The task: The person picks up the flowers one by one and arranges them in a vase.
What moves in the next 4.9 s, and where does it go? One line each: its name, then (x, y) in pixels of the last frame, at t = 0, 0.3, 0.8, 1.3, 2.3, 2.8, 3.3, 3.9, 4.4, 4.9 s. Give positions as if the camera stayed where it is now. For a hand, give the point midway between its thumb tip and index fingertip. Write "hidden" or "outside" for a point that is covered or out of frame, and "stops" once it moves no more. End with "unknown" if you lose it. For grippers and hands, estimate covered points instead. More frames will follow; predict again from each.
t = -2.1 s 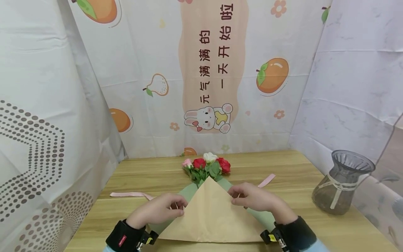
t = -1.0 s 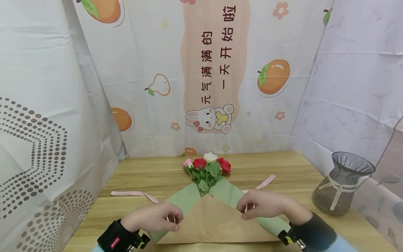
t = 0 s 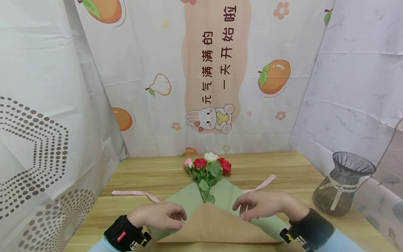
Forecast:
left hand: (187, 225) (188, 223) (188, 226) (188, 231) (189, 233) (191, 233) (191, 235) (191, 231) (192, 224) (191, 218)
right hand: (243, 216) (241, 216) (242, 222) (241, 229) (242, 232) (238, 231) (236, 233) (237, 229) (236, 222) (234, 216)

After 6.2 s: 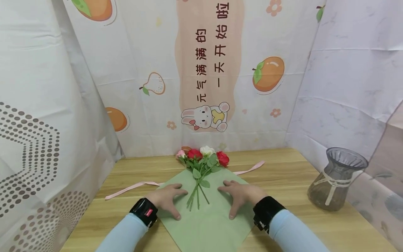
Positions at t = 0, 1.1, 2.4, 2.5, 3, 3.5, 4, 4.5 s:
left hand: (187, 207) (176, 212) (189, 186) (191, 185) (200, 183) (208, 185) (218, 186) (225, 187)
right hand: (228, 204) (218, 209) (240, 166) (246, 163) (273, 154) (293, 151) (320, 152) (338, 155)

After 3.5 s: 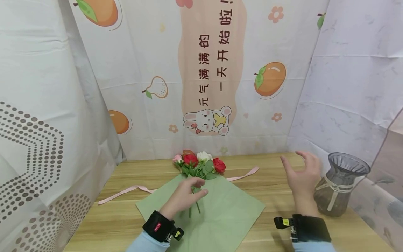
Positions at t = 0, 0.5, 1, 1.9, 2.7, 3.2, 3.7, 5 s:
gray glass vase with bow: (337, 185) (337, 185) (337, 185) (337, 185) (337, 185) (336, 184) (328, 179) (283, 170)
left hand: (211, 188) (220, 190) (227, 190) (243, 194) (250, 198) (249, 196) (245, 193) (226, 189)
right hand: (296, 155) (322, 156) (340, 160) (353, 169) (350, 171) (349, 171) (340, 165) (288, 158)

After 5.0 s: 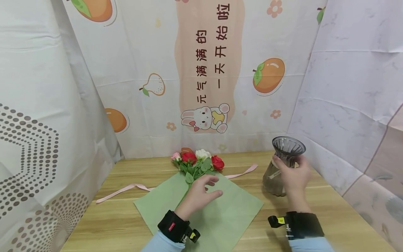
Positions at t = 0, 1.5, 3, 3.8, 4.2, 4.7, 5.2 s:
gray glass vase with bow: (281, 167) (249, 168) (241, 172) stops
left hand: (225, 187) (203, 184) (203, 184) (202, 184) (200, 183) (196, 179) (195, 173)
right hand: (287, 155) (253, 157) (244, 160) (244, 163) (246, 164) (248, 167) (249, 167)

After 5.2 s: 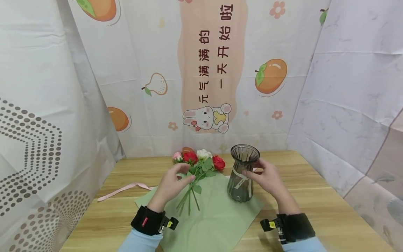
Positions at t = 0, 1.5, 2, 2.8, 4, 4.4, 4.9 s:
left hand: (196, 173) (204, 172) (203, 177) (201, 178) (206, 178) (208, 176) (212, 174)

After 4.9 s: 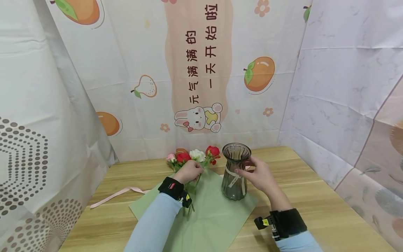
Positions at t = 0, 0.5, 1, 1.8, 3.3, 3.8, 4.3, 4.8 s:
red rose with stem: (201, 170) (199, 170) (199, 166) (192, 160) (177, 138) (178, 132) (178, 126) (178, 124)
left hand: (205, 174) (205, 169) (202, 163) (194, 159) (180, 137) (181, 131) (180, 125) (179, 121)

